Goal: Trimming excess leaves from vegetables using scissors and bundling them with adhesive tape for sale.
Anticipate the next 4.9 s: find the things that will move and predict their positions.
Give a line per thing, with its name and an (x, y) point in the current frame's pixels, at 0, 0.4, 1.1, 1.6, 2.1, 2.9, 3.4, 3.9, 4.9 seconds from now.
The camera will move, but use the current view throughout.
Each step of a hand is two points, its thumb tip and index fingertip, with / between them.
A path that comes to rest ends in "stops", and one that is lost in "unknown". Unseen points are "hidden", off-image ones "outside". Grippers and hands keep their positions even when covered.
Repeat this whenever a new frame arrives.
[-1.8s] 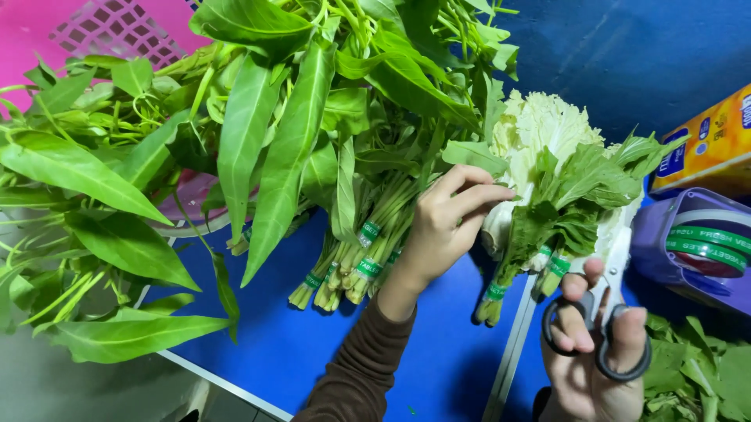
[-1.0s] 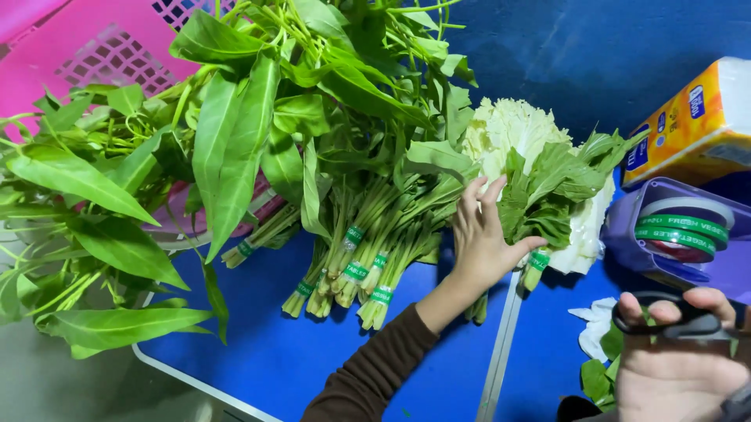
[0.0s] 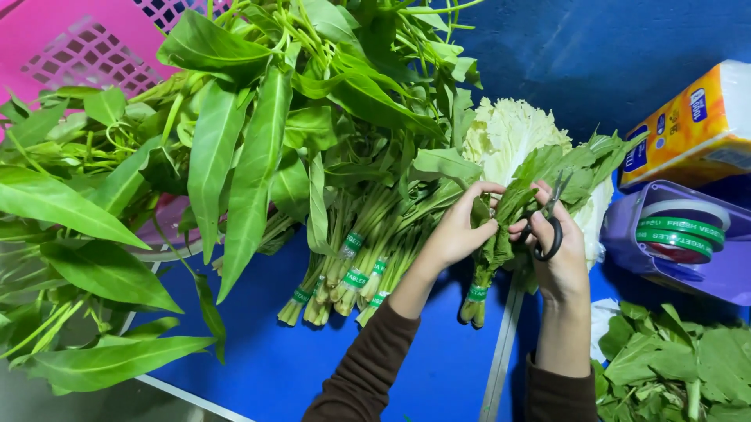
black-handled scissors: (546, 220) (563, 225) (574, 233) (553, 264) (563, 249) (524, 259) (519, 260) (511, 262) (510, 250)
small taped bunch of leafy greens: (498, 240) (495, 242) (496, 242) (492, 242) (493, 241) (486, 245) (485, 247) (483, 248) (475, 250)
left hand: (495, 228)/(506, 189) (511, 221)/(501, 201) (483, 212)/(499, 185) (517, 228)/(510, 184) (486, 214)/(497, 198) (469, 222)/(494, 176) (470, 232)/(497, 172) (490, 214)/(484, 181) (454, 213)/(487, 188)
right hand: (535, 211)/(537, 186) (557, 222)/(548, 201) (570, 240)/(544, 203) (540, 273)/(535, 218) (540, 253)/(541, 211) (515, 283)/(517, 232) (512, 278)/(507, 231) (503, 289)/(500, 239) (506, 280)/(502, 232)

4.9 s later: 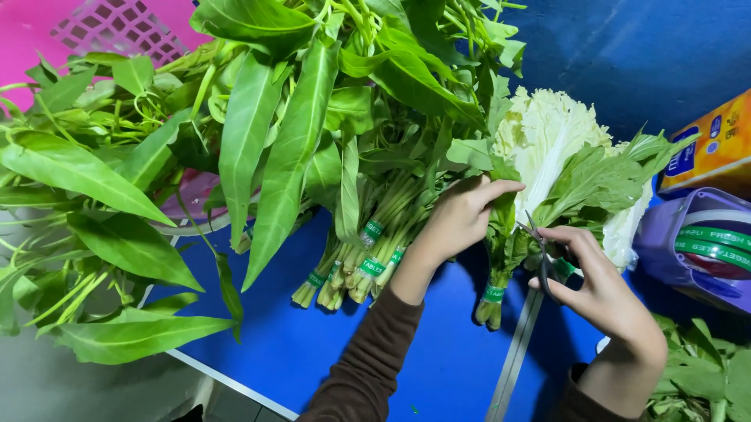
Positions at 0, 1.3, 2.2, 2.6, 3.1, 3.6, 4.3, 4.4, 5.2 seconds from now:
black-handled scissors: (541, 252) (524, 251) (516, 251) (513, 253) (508, 248) stops
left hand: (483, 208)/(521, 185) (473, 224)/(536, 204) (468, 222)/(529, 199) (467, 219)/(527, 196) (465, 218)/(525, 193) (478, 210)/(519, 187) (484, 218)/(524, 193) (484, 217)/(524, 191) (489, 222)/(528, 196)
right hand: (534, 283)/(534, 233) (525, 266)/(517, 223) (504, 270)/(509, 225) (503, 269)/(503, 225) (496, 264)/(501, 222) (496, 267)/(498, 225) (493, 266)/(498, 221) stops

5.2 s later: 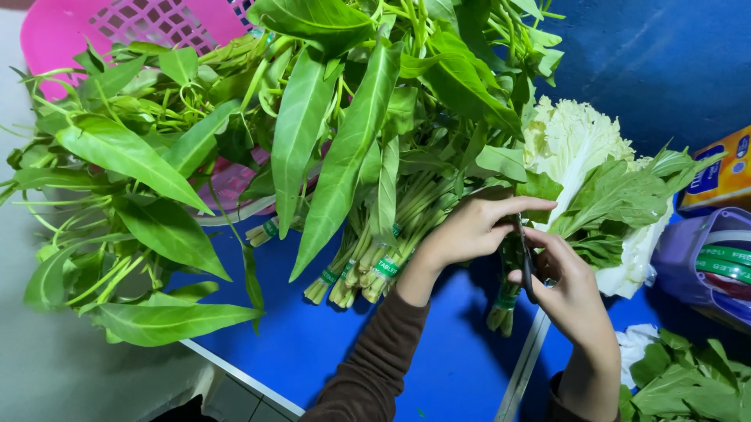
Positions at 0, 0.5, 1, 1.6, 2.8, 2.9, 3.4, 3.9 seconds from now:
black-handled scissors: (524, 258) (561, 260) outside (576, 244) (584, 315) (571, 332) (554, 311) hidden
small taped bunch of leafy greens: (509, 256) (518, 256) (523, 257) (530, 260) (514, 255) (511, 259) (503, 221) (508, 233)
small green leaf: (537, 192) (542, 191) outside hidden hidden hidden hidden hidden
large green leaf with small holes: hidden hidden hidden (649, 198) (627, 237) (590, 275) (535, 356) (598, 359)
left hand: (511, 229)/(554, 205) (508, 229)/(552, 206) (511, 216)/(536, 199) (515, 214)/(546, 211) (528, 199)/(545, 182) (537, 208)/(554, 194) (544, 273)/(589, 279) (542, 310)/(550, 307)
right hand: (509, 276)/(519, 233) (546, 282)/(552, 237) (690, 349)/outside (554, 244)/(580, 222) (599, 341)/(551, 268) (586, 357)/(549, 320) (558, 374)/(546, 367) (625, 405)/(628, 405)

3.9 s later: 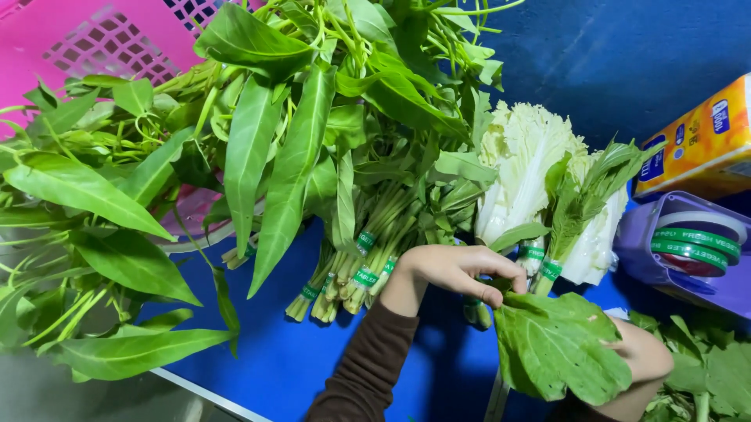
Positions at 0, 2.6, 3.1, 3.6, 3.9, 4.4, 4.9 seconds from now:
black-handled scissors: hidden hidden (606, 329) (533, 286) (512, 292) (498, 286) (505, 288)
small taped bunch of leafy greens: (469, 234) (457, 241) (459, 242) stops
large green leaf with small holes: (561, 346) hidden (709, 370) (709, 370) (709, 370) hidden hidden
broad veined green leaf: hidden (522, 242) (529, 242) (530, 206) (530, 201) (515, 202) (541, 207)
left hand: (505, 304)/(514, 302) (503, 236)/(518, 185) (512, 238)/(510, 191) (503, 216)/(491, 199) (504, 214)/(491, 210) (508, 218)/(501, 200) (515, 231)/(517, 191)

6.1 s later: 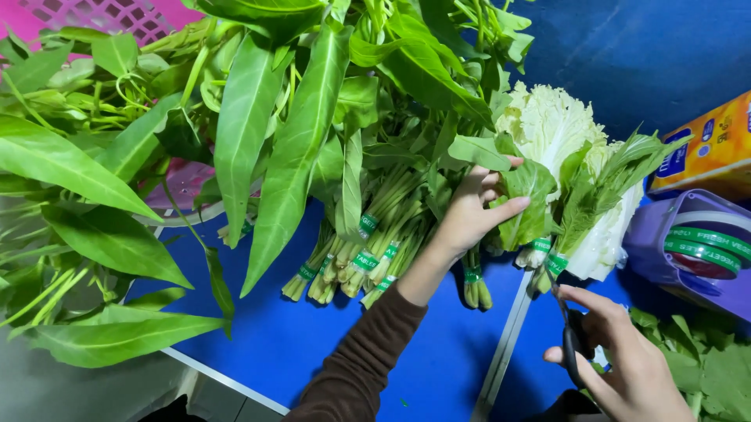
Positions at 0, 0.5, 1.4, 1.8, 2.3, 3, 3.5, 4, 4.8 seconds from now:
black-handled scissors: (570, 334) (597, 389) (629, 376) (654, 368) (692, 337) (664, 311) (658, 256) (667, 259) (651, 258)
small taped bunch of leafy greens: (468, 234) (470, 235) (533, 274) (612, 228) (606, 229) (582, 226) (597, 232) (606, 229) (598, 218)
broad veined green leaf: (527, 202) (723, 358) (748, 385) stops
long folded green leaf: hidden (523, 227) (567, 263) (696, 224) (685, 281) hidden hidden hidden hidden
left hand: (528, 204)/(523, 168) (721, 373)/outside (514, 323)/(502, 310) (595, 270)/(585, 251) (585, 272)/(572, 259) (570, 252)/(541, 241) (580, 270)/(575, 248) (573, 262)/(569, 247) (579, 251)/(580, 236)
right hand: (556, 357)/(563, 291) outside/(594, 354) (598, 403)/(643, 328) (613, 385)/(673, 319) (647, 332)/(743, 281) (633, 307)/(677, 268) (614, 250)/(667, 247) (625, 251)/(676, 249) (610, 252)/(656, 245)

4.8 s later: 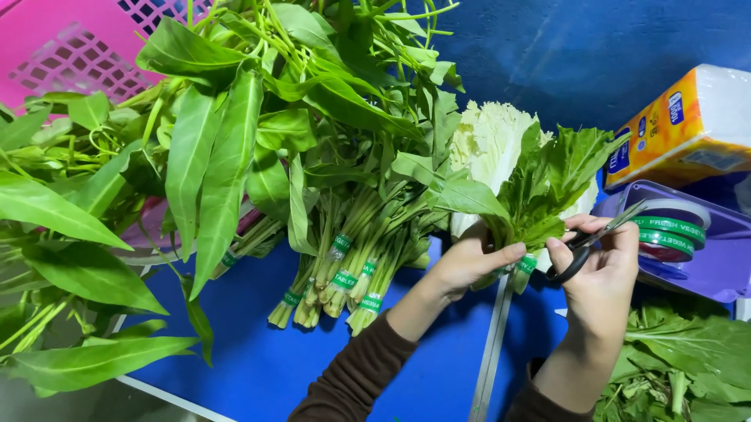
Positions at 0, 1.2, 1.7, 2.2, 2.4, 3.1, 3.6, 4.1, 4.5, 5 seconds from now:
black-handled scissors: (587, 244) (582, 251) (558, 222) (609, 237) (606, 240) (624, 248) (559, 236) (552, 237) (568, 233) (562, 232)
small taped bunch of leafy greens: (528, 211) (519, 234) (521, 203) (553, 148) stops
full taped bunch of broad-leaved greens: hidden hidden hidden hidden hidden (575, 223) (511, 213) (504, 207) (495, 206) (497, 206)
left hand: (526, 245)/(530, 232) (531, 263)/(523, 217) (522, 256)/(527, 221) (375, 210)/(350, 172) (379, 212)/(354, 176) (533, 266)/(525, 243) (482, 219)/(487, 221) (493, 224)/(478, 200) (476, 214)/(467, 190) (464, 211)/(464, 186)
right hand: (552, 242)/(589, 231) (550, 252)/(582, 235) (541, 217)/(572, 210) (579, 227)/(610, 223) (576, 230)/(609, 226) (598, 260)/(631, 238) (534, 231)/(561, 207) (526, 234)/(544, 203) (547, 228)/(572, 201) (540, 225)/(560, 209)

